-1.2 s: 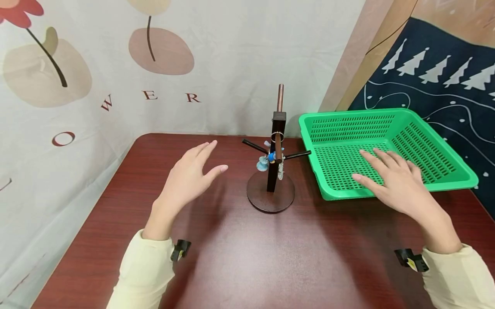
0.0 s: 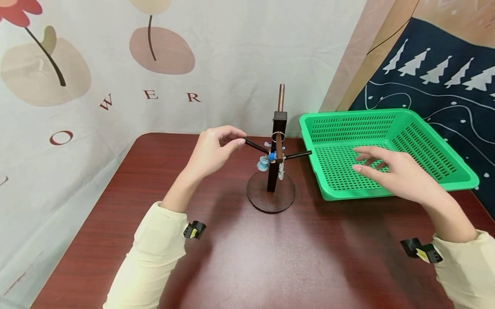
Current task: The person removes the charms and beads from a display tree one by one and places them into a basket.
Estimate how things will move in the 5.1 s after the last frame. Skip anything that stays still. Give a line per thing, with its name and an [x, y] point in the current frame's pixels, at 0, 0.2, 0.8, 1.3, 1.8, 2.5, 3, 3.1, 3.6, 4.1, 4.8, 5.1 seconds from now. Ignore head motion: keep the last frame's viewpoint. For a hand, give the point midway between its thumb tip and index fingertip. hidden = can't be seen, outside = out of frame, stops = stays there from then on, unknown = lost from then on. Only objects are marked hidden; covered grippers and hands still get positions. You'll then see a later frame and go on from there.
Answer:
blue figure keychain: [272, 157] [272, 157] [272, 157] [272, 157] [272, 157] [273, 157] [275, 159] [277, 160] [286, 161] [288, 164] [292, 171] [298, 172]
right hand: [349, 161] [336, 157] [309, 153] [285, 156] [278, 161] [277, 160] [280, 161] [281, 162] [288, 165] [289, 163] [295, 171] [302, 172]

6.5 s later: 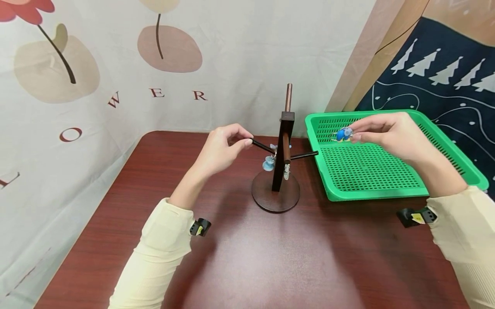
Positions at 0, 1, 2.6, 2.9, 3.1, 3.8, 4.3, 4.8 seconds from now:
blue figure keychain: [343, 134] [354, 123] [357, 126] [360, 131] [361, 135] [345, 156] stops
right hand: [345, 134] [353, 122] [355, 125] [357, 131] [359, 134] [360, 130] [355, 119] [335, 120]

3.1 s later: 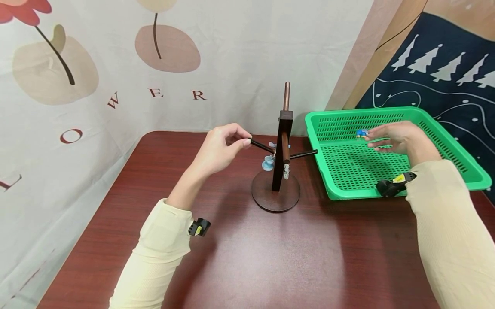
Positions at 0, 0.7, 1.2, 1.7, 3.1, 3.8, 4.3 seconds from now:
blue figure keychain: [361, 133] [344, 155] stops
right hand: [360, 132] [360, 128] [355, 117] [335, 118] [305, 160] [283, 173] [279, 171]

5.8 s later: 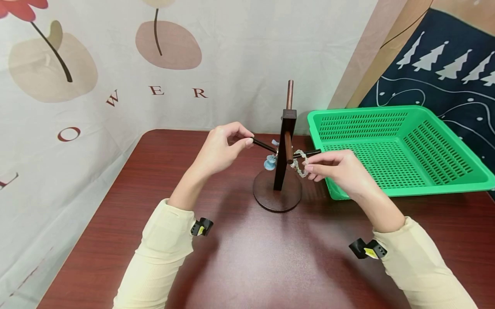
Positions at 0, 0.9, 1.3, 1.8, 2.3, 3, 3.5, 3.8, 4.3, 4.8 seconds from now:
pale bead bracelet: [300, 163] [316, 160] [324, 154] [333, 144] [336, 131] [338, 120] [338, 119] [339, 120] [341, 117] [346, 121]
right hand: [298, 166] [316, 160] [326, 154] [337, 143] [338, 127] [339, 115] [338, 114] [338, 114] [340, 111] [345, 113]

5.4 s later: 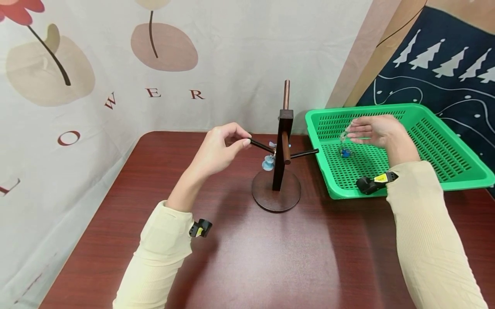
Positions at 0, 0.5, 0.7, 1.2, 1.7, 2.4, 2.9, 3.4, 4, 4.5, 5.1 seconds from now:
pale bead bracelet: [346, 133] [331, 149] [331, 149] [331, 149] [331, 149] [331, 149] hidden hidden hidden hidden hidden
right hand: [346, 120] [345, 121] [344, 118] [345, 111] [338, 102] [318, 124] [307, 145] stops

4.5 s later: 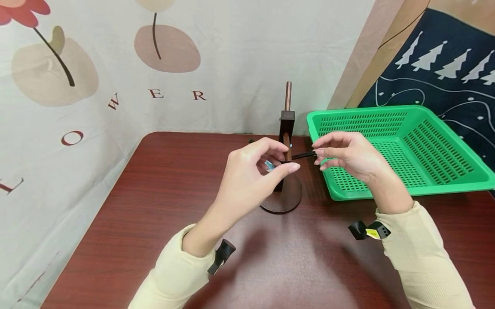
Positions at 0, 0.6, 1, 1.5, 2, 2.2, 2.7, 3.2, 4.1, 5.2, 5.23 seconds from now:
gray-blue charm with gold clasp: [291, 146] [291, 145] [292, 146] [293, 151] [293, 150] [294, 151] [295, 150] [294, 151] [295, 155] [307, 146] [307, 146]
left hand: [286, 161] [281, 161] [264, 155] [244, 145] [236, 136] [236, 132] stops
right hand: [308, 149] [309, 148] [311, 146] [312, 145] [311, 146] [311, 146] [305, 143] [295, 138] [292, 143] [309, 134] [310, 133]

